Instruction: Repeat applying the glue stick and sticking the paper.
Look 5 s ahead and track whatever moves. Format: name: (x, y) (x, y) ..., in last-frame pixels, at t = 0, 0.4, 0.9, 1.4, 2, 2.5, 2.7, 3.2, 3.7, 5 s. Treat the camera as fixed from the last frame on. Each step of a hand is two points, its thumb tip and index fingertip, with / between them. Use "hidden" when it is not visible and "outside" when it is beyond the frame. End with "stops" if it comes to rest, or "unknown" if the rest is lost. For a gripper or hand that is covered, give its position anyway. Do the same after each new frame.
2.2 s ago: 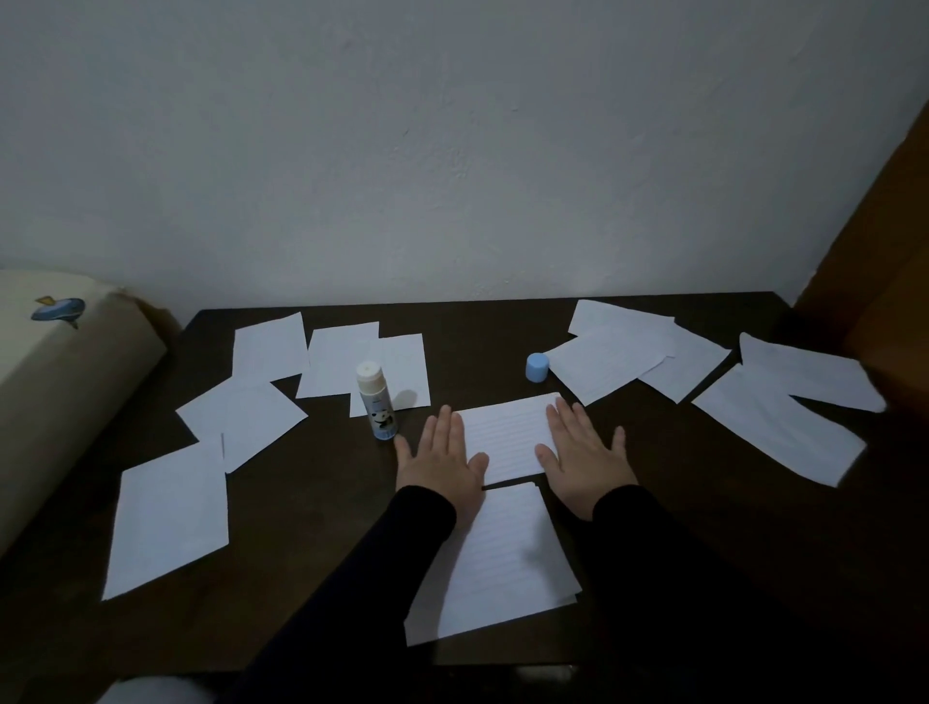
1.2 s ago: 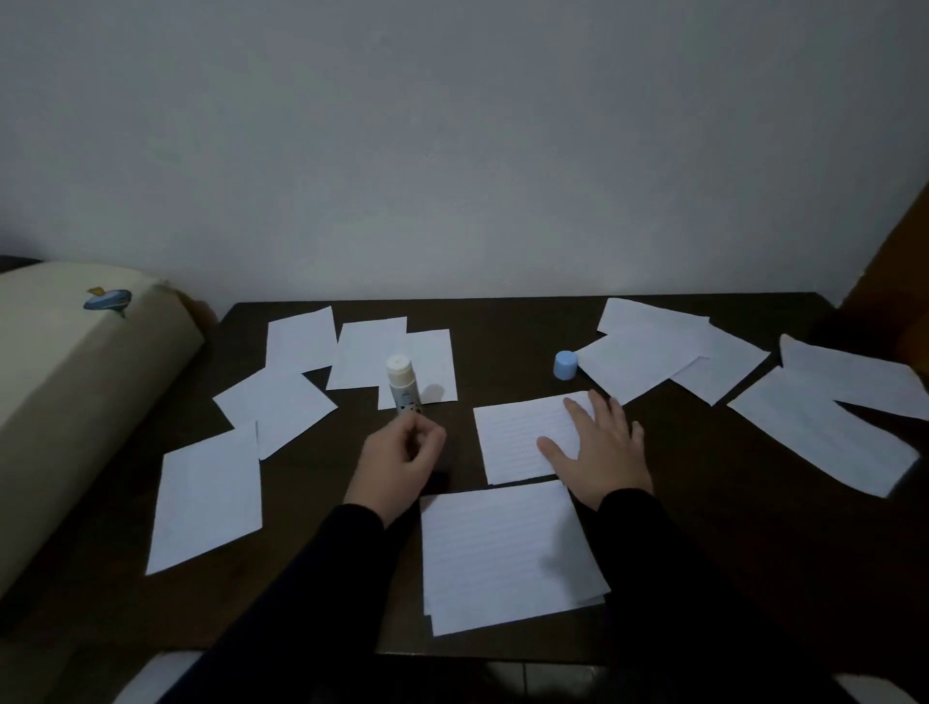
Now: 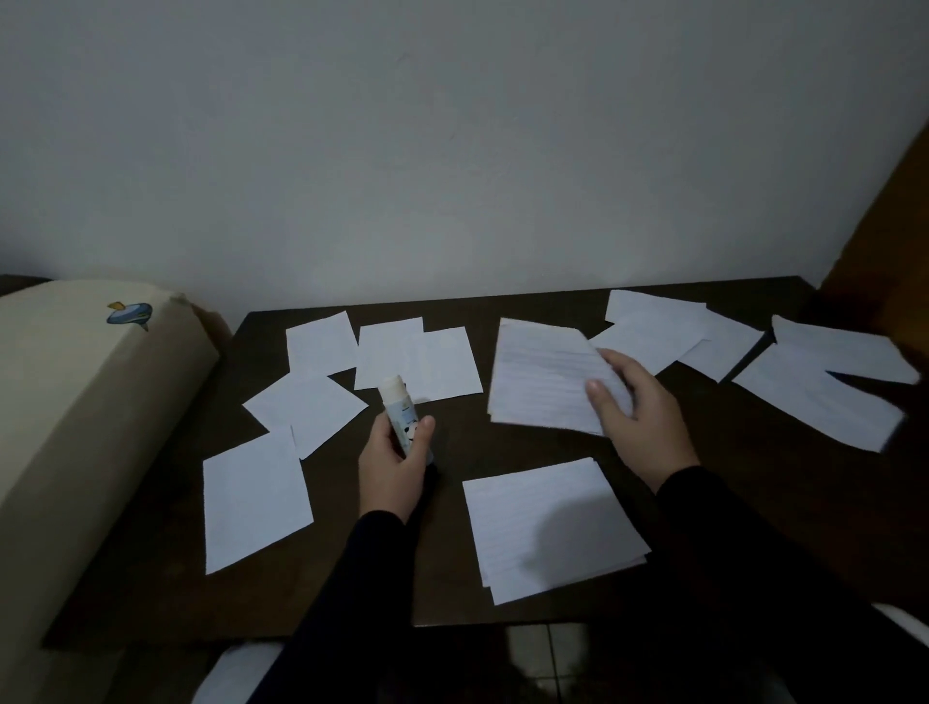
glue stick: (405, 420) (405, 422) (401, 421) (388, 419) (387, 417) (404, 407) (434, 392) (516, 387) (540, 397) (514, 345)
lined paper sheet: (556, 379) (542, 498) (536, 507) (539, 514) stops
white paper sheet: (441, 364) (441, 364) (441, 364) (440, 364) (478, 395) (489, 395) (501, 406) (493, 406) (505, 405) (505, 405)
left hand: (428, 417)/(410, 408) (429, 419)/(411, 413) (423, 415)/(406, 412) (401, 407)/(386, 403) (404, 408)/(389, 403) (428, 421)/(397, 400) (443, 398)/(428, 378) (534, 388)/(528, 375) (556, 407)/(557, 385) (527, 365)/(515, 335)
right hand: (589, 377)/(594, 348) (556, 474)/(563, 425) (533, 488)/(537, 449) (440, 405)/(444, 374) (482, 408)/(511, 383) (513, 404)/(511, 380) (532, 421)/(519, 393) (550, 436)/(537, 390) (550, 435)/(541, 401) (545, 424)/(540, 387)

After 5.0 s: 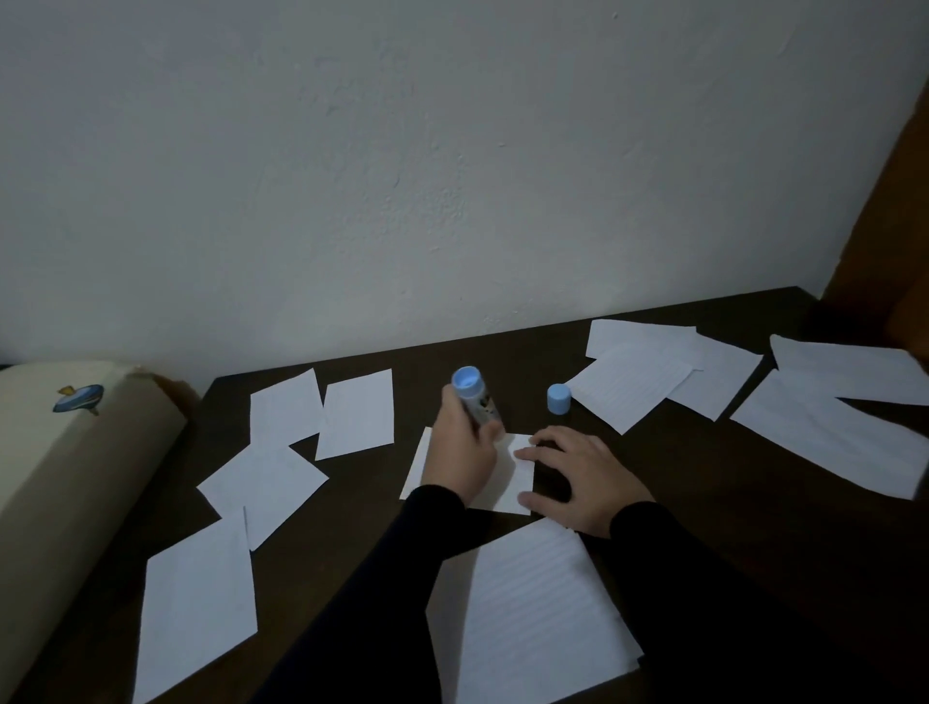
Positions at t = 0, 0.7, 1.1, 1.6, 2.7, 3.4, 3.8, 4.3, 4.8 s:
glue stick: (478, 402) (454, 397) (371, 408) (377, 435) (504, 458) (421, 448) (444, 399) (523, 387) (474, 381)
white paper sheet: (473, 470) (473, 470) (473, 470) (488, 477) (501, 452) (498, 455) (500, 468) stops
left hand: (494, 423)/(477, 390) (466, 427)/(453, 394) (398, 412)/(355, 395) (403, 431)/(361, 420) (524, 483)/(512, 445) (441, 451)/(415, 429) (469, 409)/(441, 384) (535, 404)/(522, 372) (487, 404)/(467, 367)

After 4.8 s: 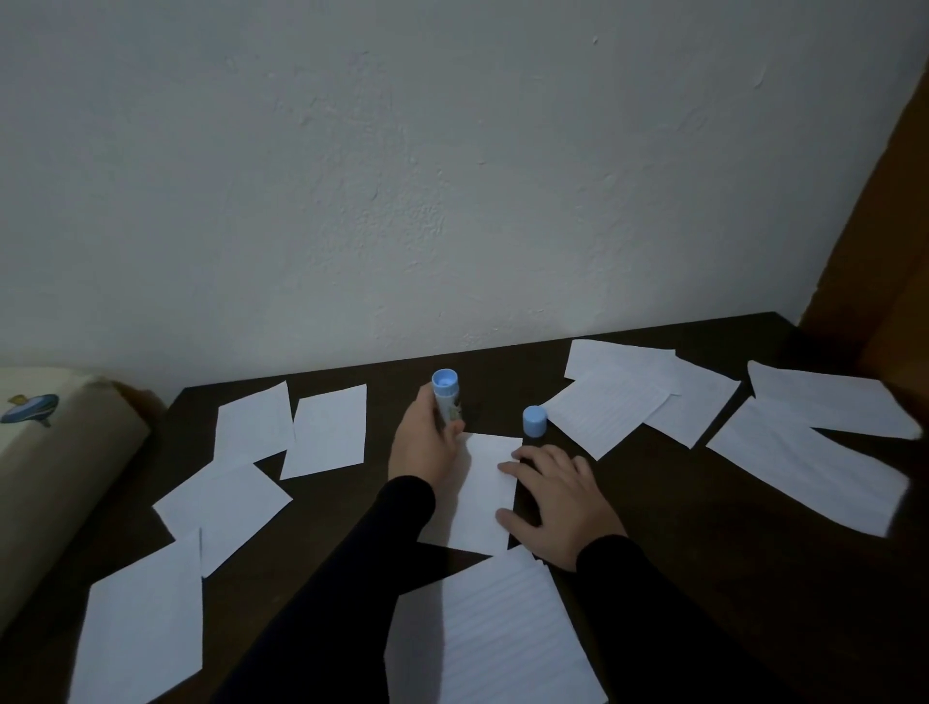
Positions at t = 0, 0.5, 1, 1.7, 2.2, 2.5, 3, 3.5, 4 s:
glue stick: (449, 401) (374, 437) (367, 465) stops
white paper sheet: (470, 492) (466, 493) (456, 483) (485, 497) (467, 523) stops
lined paper sheet: (605, 411) (605, 411) (605, 411) (605, 411) (629, 430) (630, 431) (522, 436) (475, 471) (488, 478)
left hand: (461, 425)/(441, 386) (399, 451)/(366, 419) (386, 469)/(353, 448) (471, 508)/(456, 463) (466, 510)/(453, 462) (462, 510)/(453, 463) (440, 484)/(451, 475) (424, 488)/(437, 493) (440, 499)/(427, 460)
right hand: (493, 502)/(497, 455) (497, 492)/(500, 454) (493, 502)/(492, 457) (549, 461)/(566, 423) (584, 456)/(600, 416) (589, 453)/(611, 428) (499, 461)/(509, 434) (516, 459)/(537, 424) (550, 462)/(550, 439)

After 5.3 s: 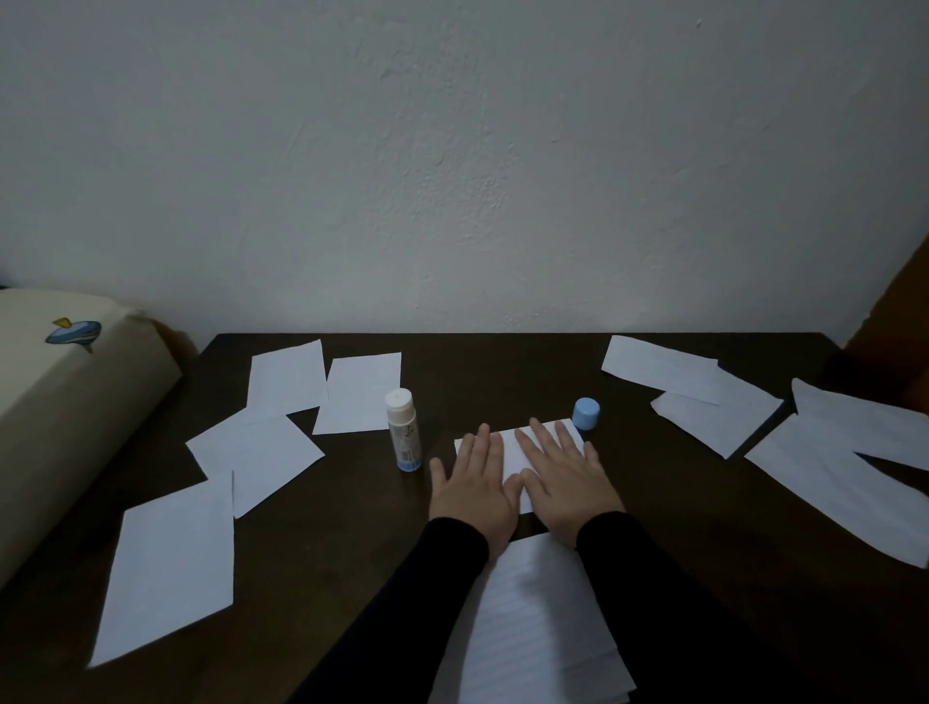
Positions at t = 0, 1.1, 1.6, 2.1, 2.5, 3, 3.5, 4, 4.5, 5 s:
glue stick: (405, 430) (405, 430) (377, 455) (325, 476) (341, 478) (344, 478) (313, 475) (299, 457) (305, 458) (317, 460)
lined paper sheet: (520, 467) (520, 467) (517, 468) (520, 439) (511, 560) stops
white paper sheet: (359, 393) (359, 393) (359, 393) (359, 393) (359, 393) (359, 393) (359, 393) (356, 396) (419, 415) (463, 441)
left hand: (516, 467)/(498, 428) (406, 472)/(363, 438) (397, 476)/(376, 451) (347, 493)/(338, 475) (356, 493)/(345, 474) (361, 492)/(347, 475) (327, 479)/(323, 468) (303, 455)/(315, 452) (310, 456)/(313, 453) (333, 472)/(322, 455)
right hand: (521, 462)/(515, 423) (539, 475)/(601, 444) (541, 480)/(576, 452) (553, 475)/(561, 463) (522, 567)/(575, 516) (487, 569)/(512, 514) (397, 474)/(410, 448) (351, 446)/(369, 410) (423, 441)/(459, 418) (510, 441)/(490, 406)

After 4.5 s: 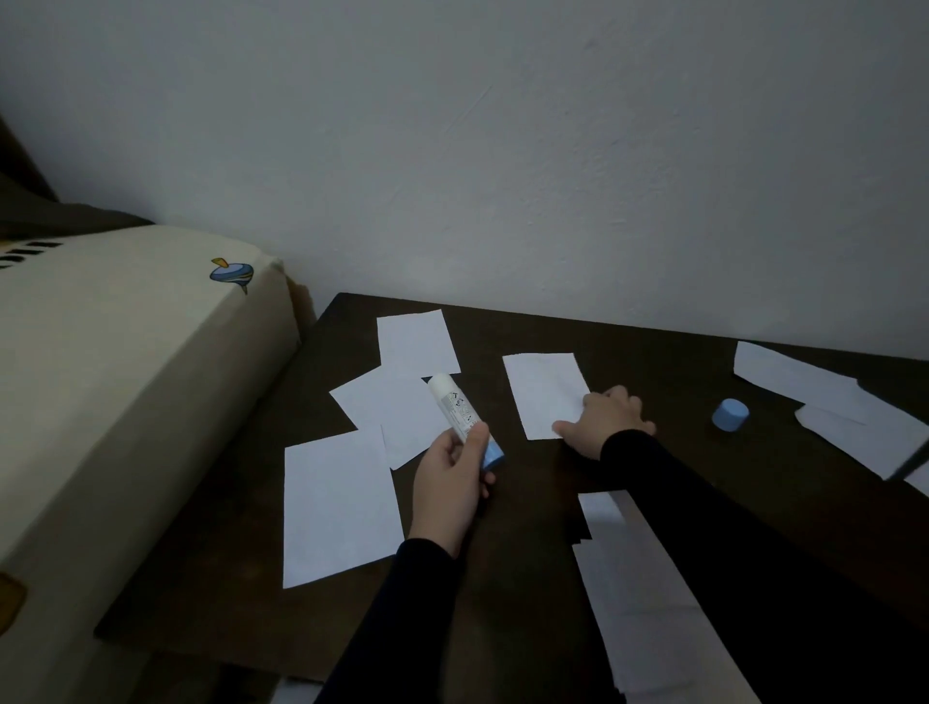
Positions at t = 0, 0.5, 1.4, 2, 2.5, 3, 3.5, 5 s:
glue stick: (466, 421) (490, 423) (625, 406) (679, 425) (594, 390) (589, 360) (689, 378) (631, 396)
white paper sheet: (550, 395) (602, 426) (636, 429) (637, 424) (637, 424) (637, 424) (637, 424) (630, 431)
left hand: (478, 419)/(461, 417) (510, 437)/(481, 420) (651, 415)/(624, 396) (680, 454)/(694, 413) (599, 418)/(599, 375) (608, 380)/(587, 343) (690, 401)/(697, 369) (653, 414)/(626, 377)
right hand: (557, 421)/(589, 404) (654, 432)/(629, 395) (670, 467)/(668, 421) (670, 461)/(667, 425) (670, 462)/(667, 426) (667, 461)/(665, 423) (672, 463)/(677, 429) (681, 454)/(660, 423)

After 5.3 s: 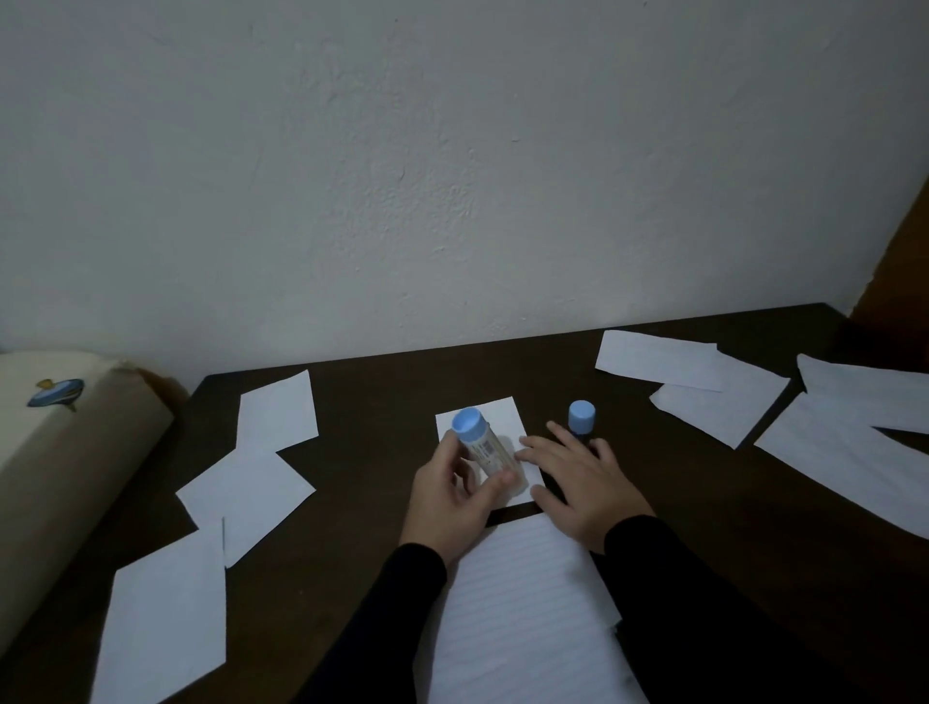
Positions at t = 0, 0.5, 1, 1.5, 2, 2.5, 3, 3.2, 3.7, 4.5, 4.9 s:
glue stick: (488, 450) (496, 453) (445, 437) (484, 373) (482, 370) (397, 372) (397, 424) stops
blue glue cap: (581, 417) (581, 417) (581, 417) (581, 417) (581, 417) (581, 417) (581, 417) (581, 417) (600, 432) stops
white paper sheet: (488, 456) (492, 451) (492, 451) (492, 451) (492, 451) (494, 448) (511, 432) stops
left hand: (514, 473)/(494, 441) (517, 481)/(505, 448) (472, 454)/(445, 417) (507, 390)/(488, 364) (499, 393)/(486, 362) (418, 367)/(374, 340) (409, 419)/(398, 416) (416, 420)/(401, 417) (496, 457)/(479, 435) (498, 453)/(470, 425) (498, 452)/(469, 424)
right hand: (530, 478)/(509, 444) (529, 478)/(515, 446) (528, 477)/(515, 446) (522, 479)/(514, 433) (521, 480)/(515, 433) (520, 475)/(518, 435) (519, 475)/(517, 440) (518, 474)/(518, 439) (591, 432)/(586, 411) (716, 419)/(747, 390) (720, 414)/(744, 400)

